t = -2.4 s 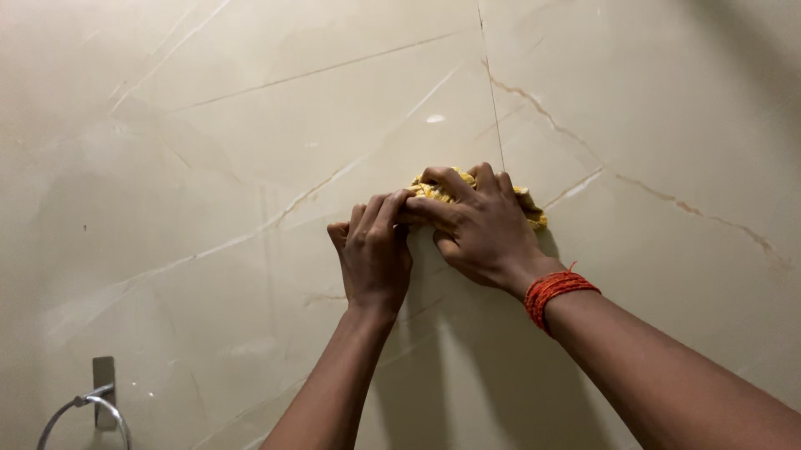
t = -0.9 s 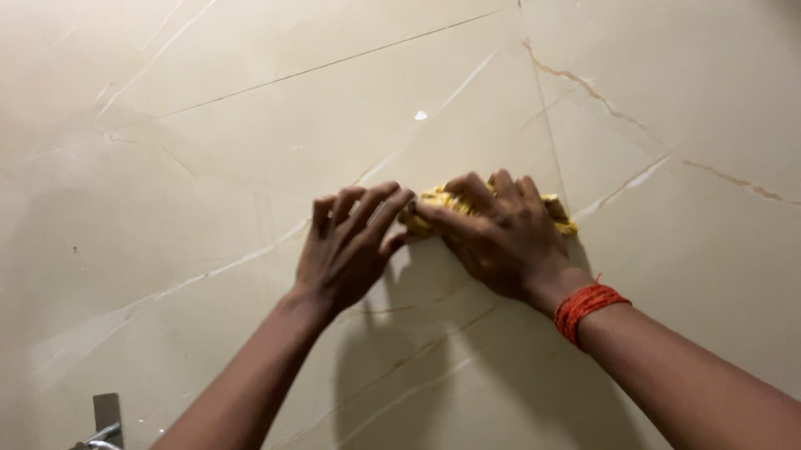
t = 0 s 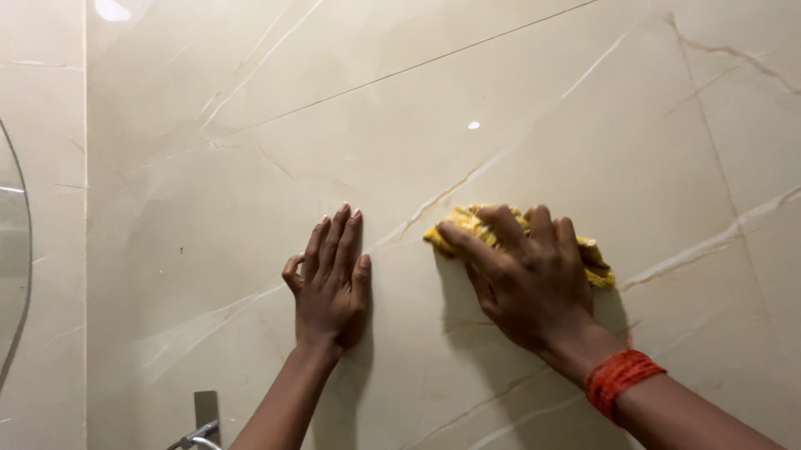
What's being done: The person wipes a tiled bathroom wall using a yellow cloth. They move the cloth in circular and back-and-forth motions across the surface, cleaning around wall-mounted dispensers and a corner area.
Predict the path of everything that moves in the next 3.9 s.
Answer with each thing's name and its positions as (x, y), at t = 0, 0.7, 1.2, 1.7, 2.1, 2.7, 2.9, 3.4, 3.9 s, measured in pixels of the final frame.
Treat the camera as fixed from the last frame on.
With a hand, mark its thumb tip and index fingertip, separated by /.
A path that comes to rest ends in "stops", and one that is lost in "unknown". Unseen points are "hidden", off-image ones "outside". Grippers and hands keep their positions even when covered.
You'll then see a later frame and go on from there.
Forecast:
yellow cloth: (516, 243) (468, 248) (427, 267) (417, 260) (392, 240) (333, 213) (322, 210) (310, 293) (347, 237)
left hand: (364, 260)/(352, 214) (360, 262)/(347, 218) (353, 262)/(340, 218) (347, 263)/(336, 218) (341, 270)/(323, 221) (261, 255)/(240, 214) (256, 256)/(238, 215) (243, 255)/(239, 216) (249, 255)/(240, 215)
right hand: (465, 254)/(443, 226) (423, 261)/(402, 240) (385, 279)/(365, 258) (382, 269)/(358, 244) (363, 249)/(336, 217) (301, 221)/(278, 199) (289, 220)/(270, 199) (282, 315)/(252, 301) (315, 254)/(290, 236)

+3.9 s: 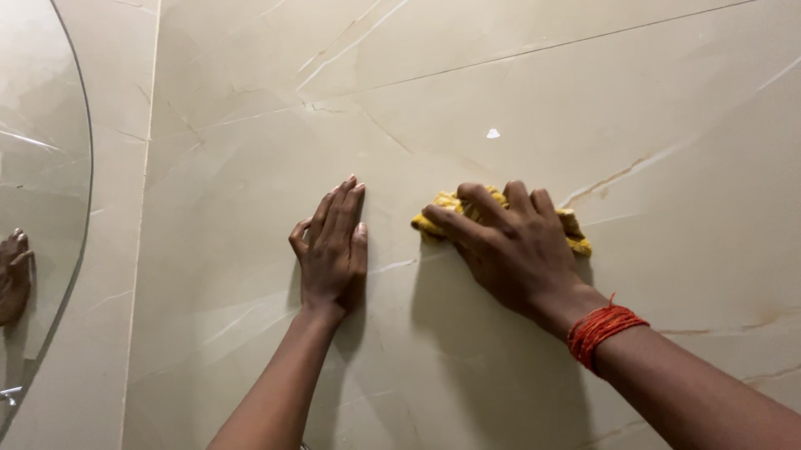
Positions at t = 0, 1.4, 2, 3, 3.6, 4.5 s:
yellow cloth: (501, 220) (770, 223) outside outside outside outside
left hand: (360, 231)/(356, 186) (399, 211)/(371, 184) (766, 170)/(774, 96) outside outside outside
right hand: (457, 235)/(431, 212) (699, 248)/(673, 203) (742, 190)/(728, 158) outside outside outside

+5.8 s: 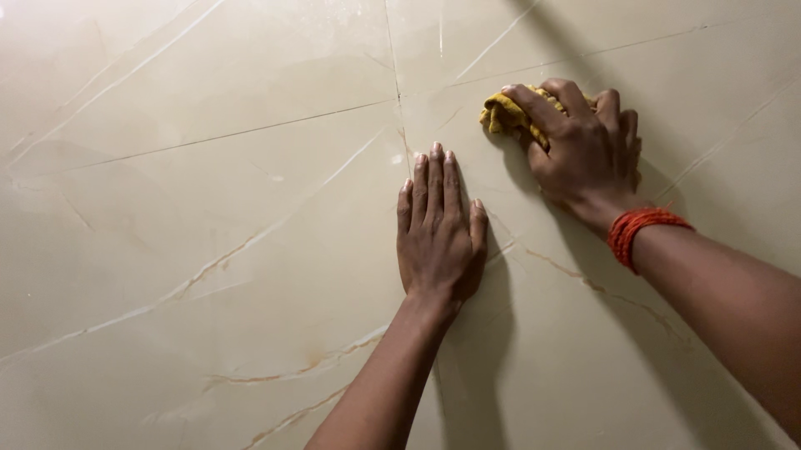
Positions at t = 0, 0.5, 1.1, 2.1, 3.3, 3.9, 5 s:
yellow cloth: (548, 122) (557, 207) (600, 197) (603, 251) (740, 110) outside outside
left hand: (477, 204)/(444, 154) (478, 203)/(446, 154) (475, 205)/(446, 156) (475, 216)/(448, 163) (715, 213)/(708, 156) (792, 208)/(774, 136) (798, 205)/(785, 134)
right hand: (520, 136)/(514, 98) (532, 231)/(513, 197) (574, 217)/(554, 173) (599, 281)/(567, 232) (722, 139)/(746, 79) outside outside

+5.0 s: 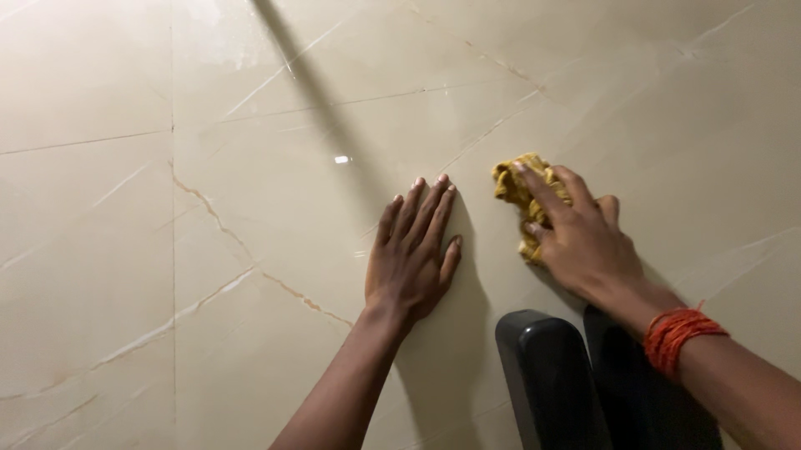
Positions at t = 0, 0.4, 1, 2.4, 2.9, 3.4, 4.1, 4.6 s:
yellow cloth: (531, 200) (498, 229) (517, 217) (629, 211) (595, 242) (618, 246) (661, 275) (695, 317)
left hand: (457, 241)/(447, 186) (454, 239)/(445, 187) (454, 241)/(445, 188) (558, 252)/(540, 186) (544, 240)/(539, 184) (541, 242)/(539, 186) (541, 244)/(540, 190) (500, 283)/(507, 238)
right hand: (544, 234)/(523, 173) (499, 264)/(478, 193) (517, 241)/(506, 172) (671, 243)/(608, 200) (611, 274)/(550, 256) (627, 288)/(580, 249) (675, 312)/(631, 257) (716, 356)/(681, 294)

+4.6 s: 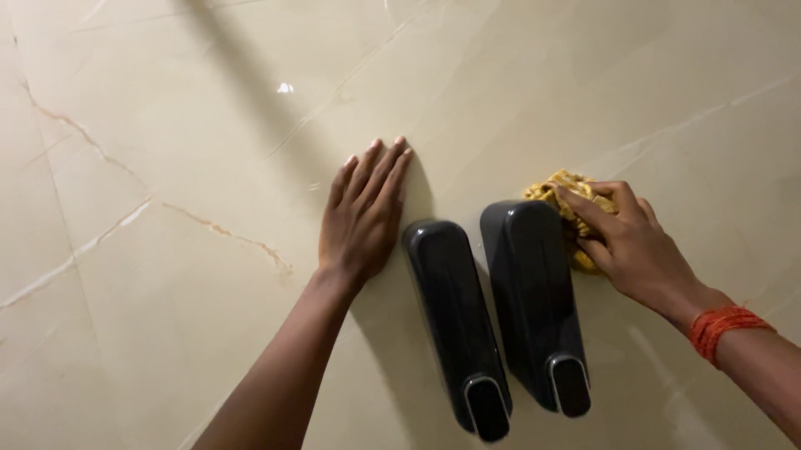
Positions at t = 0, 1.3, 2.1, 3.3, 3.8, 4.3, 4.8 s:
yellow cloth: (569, 210) (611, 333) (536, 436) (406, 435) (385, 423) (369, 425) outside
left hand: (399, 192)/(403, 148) (393, 333)/(381, 282) (388, 359)/(379, 298) (332, 379)/(361, 341) (322, 365)/(358, 332) (327, 365)/(351, 334) (325, 373)/(354, 342)
right hand: (583, 242)/(559, 191) (624, 383)/(614, 311) (516, 442)/(560, 424) (376, 443)/(445, 429) (355, 428)/(426, 411) (342, 432)/(399, 418) outside/(386, 427)

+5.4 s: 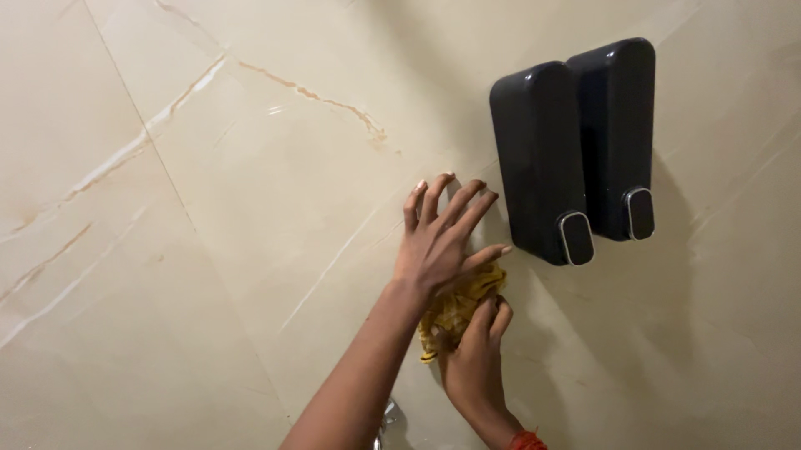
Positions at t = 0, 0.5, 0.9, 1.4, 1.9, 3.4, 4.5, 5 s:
yellow cloth: (461, 306) (463, 283) (462, 219) (454, 143) (456, 204) (462, 205) (442, 247) (379, 256)
left hand: (505, 250)/(489, 193) (435, 247)/(453, 208) (423, 233)/(425, 181) (408, 243)/(383, 141) (398, 270)/(384, 150) (404, 279)/(389, 162) (380, 307)/(376, 196) (336, 320)/(334, 218)
right hand: (439, 329)/(490, 283) (451, 307)/(494, 251) (452, 250)/(483, 184) (426, 176)/(475, 113) (425, 251)/(473, 177) (428, 252)/(468, 182) (416, 292)/(447, 225) (363, 313)/(372, 234)

